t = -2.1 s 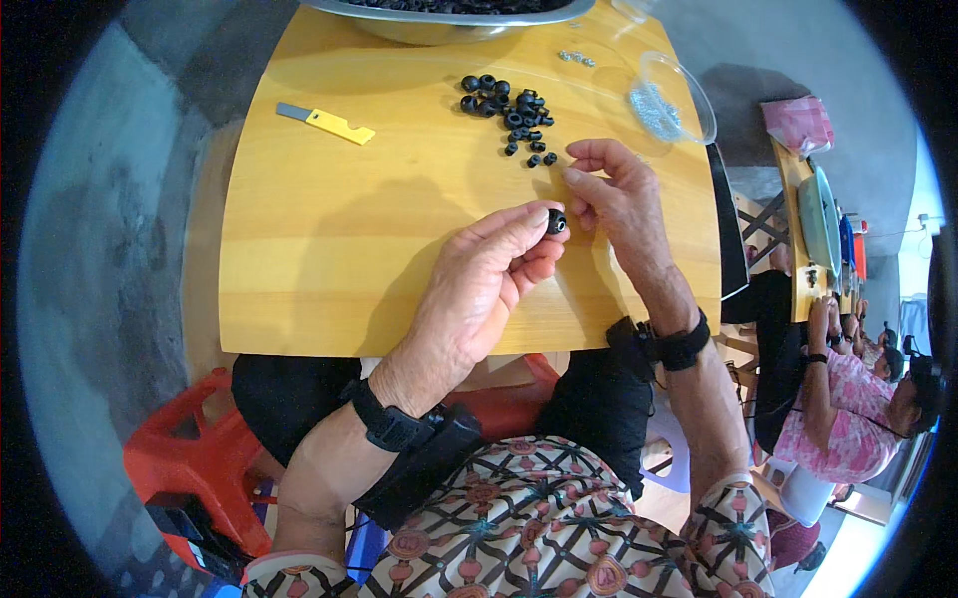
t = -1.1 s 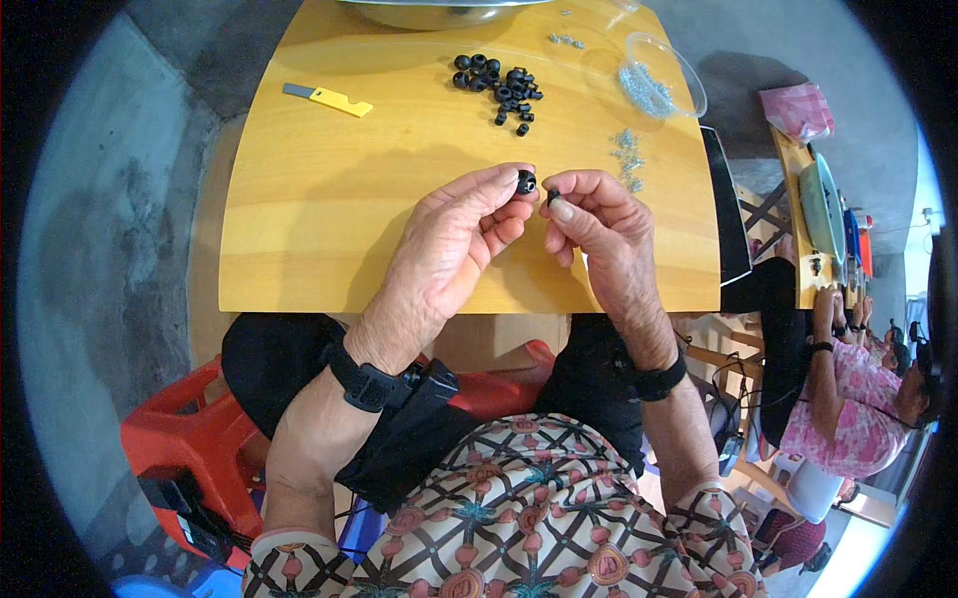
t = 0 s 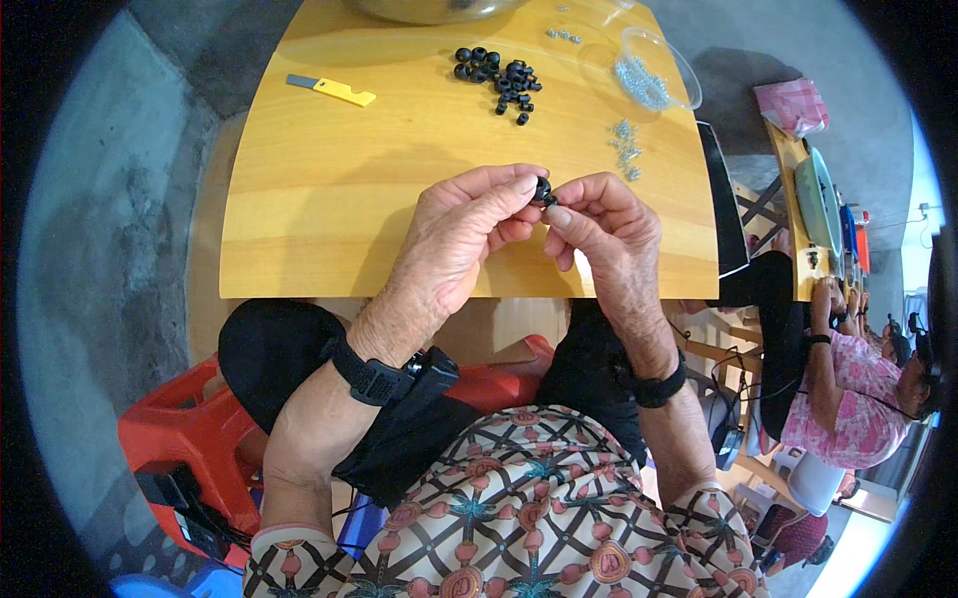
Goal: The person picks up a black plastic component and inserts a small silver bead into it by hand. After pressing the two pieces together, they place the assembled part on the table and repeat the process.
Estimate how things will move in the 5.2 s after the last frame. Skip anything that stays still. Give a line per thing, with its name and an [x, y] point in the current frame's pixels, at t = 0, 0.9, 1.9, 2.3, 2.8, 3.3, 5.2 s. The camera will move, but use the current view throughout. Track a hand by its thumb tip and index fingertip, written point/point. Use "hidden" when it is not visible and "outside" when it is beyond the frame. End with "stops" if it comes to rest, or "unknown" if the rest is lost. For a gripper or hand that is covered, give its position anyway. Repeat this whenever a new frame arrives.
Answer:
round black plastic housing: [540, 188] [553, 211] [550, 220] [552, 220] [552, 226] [562, 237] [626, 535]
small black plastic insert: [549, 202] [556, 224] [554, 231] [556, 232] [558, 237] [565, 248] hidden
left hand: [521, 183]/[537, 176] [544, 202]/[550, 197] [544, 209]/[546, 210] [541, 206]/[551, 208] [543, 210]/[552, 204] [548, 224]/[556, 217] [622, 539]/[604, 530]
right hand: [555, 209]/[554, 200] [562, 228]/[564, 200] [553, 241]/[563, 211] [553, 244]/[566, 208] [554, 242]/[552, 213] [565, 255]/[557, 227] [630, 536]/[630, 515]

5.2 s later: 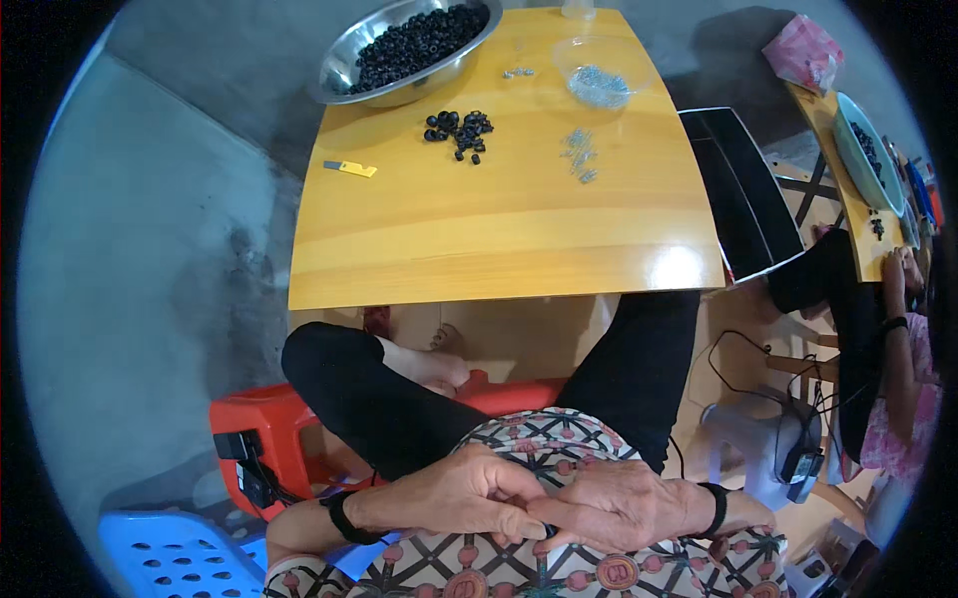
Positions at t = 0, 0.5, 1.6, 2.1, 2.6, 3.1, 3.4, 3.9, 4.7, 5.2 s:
round black plastic housing: [549, 531] hidden [560, 519] [557, 519] [569, 522] [581, 525] [576, 526] [569, 500] [551, 481] [525, 273]
small black plastic insert: hidden hidden [566, 528] [560, 526] [571, 530] [581, 533] [578, 535] [578, 511] hidden hidden
left hand: [541, 533]/[539, 523] outside/[530, 581] [556, 525]/[552, 532] [552, 518]/[534, 539] [563, 558]/[543, 565] [577, 522]/[559, 544] [568, 527]/[556, 542] [566, 510]/[545, 531] [555, 490]/[549, 499] [526, 284]/[515, 284]
right hand: [560, 536]/[539, 501] [559, 592]/[527, 588] [562, 540]/[552, 502] [556, 545]/[548, 504] [554, 570]/[561, 546] [571, 552]/[568, 509] [568, 554]/[565, 509] [571, 520]/[568, 483] [550, 502]/[555, 469] [541, 297]/[534, 267]

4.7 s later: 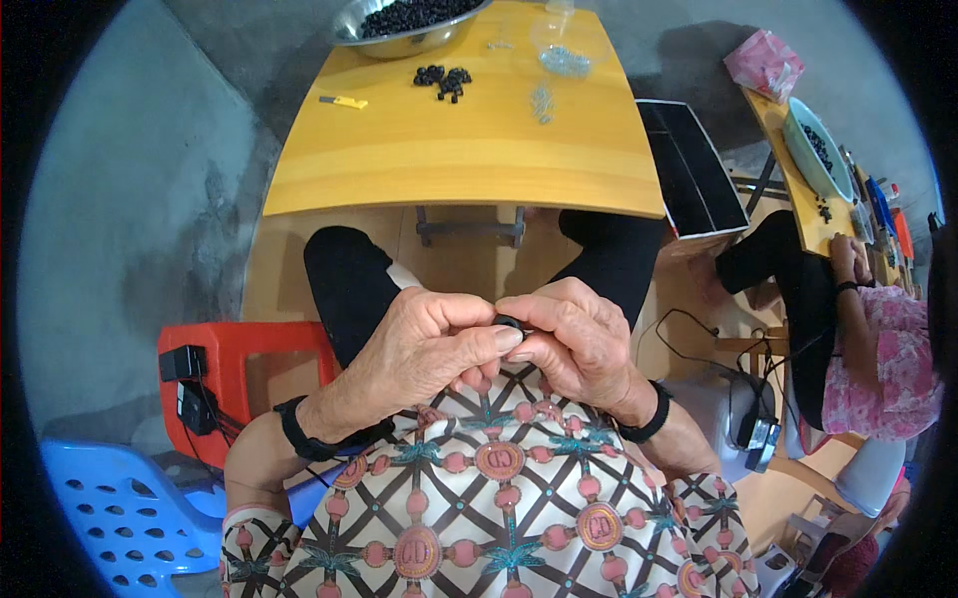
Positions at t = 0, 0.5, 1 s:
round black plastic housing: [507, 324] [488, 173] hidden
left hand: [512, 333]/[505, 360] [488, 181]/[478, 186] [492, 158]/[489, 153]
right hand: [507, 349]/[512, 304] [500, 194]/[496, 165] [499, 152]/[503, 153]

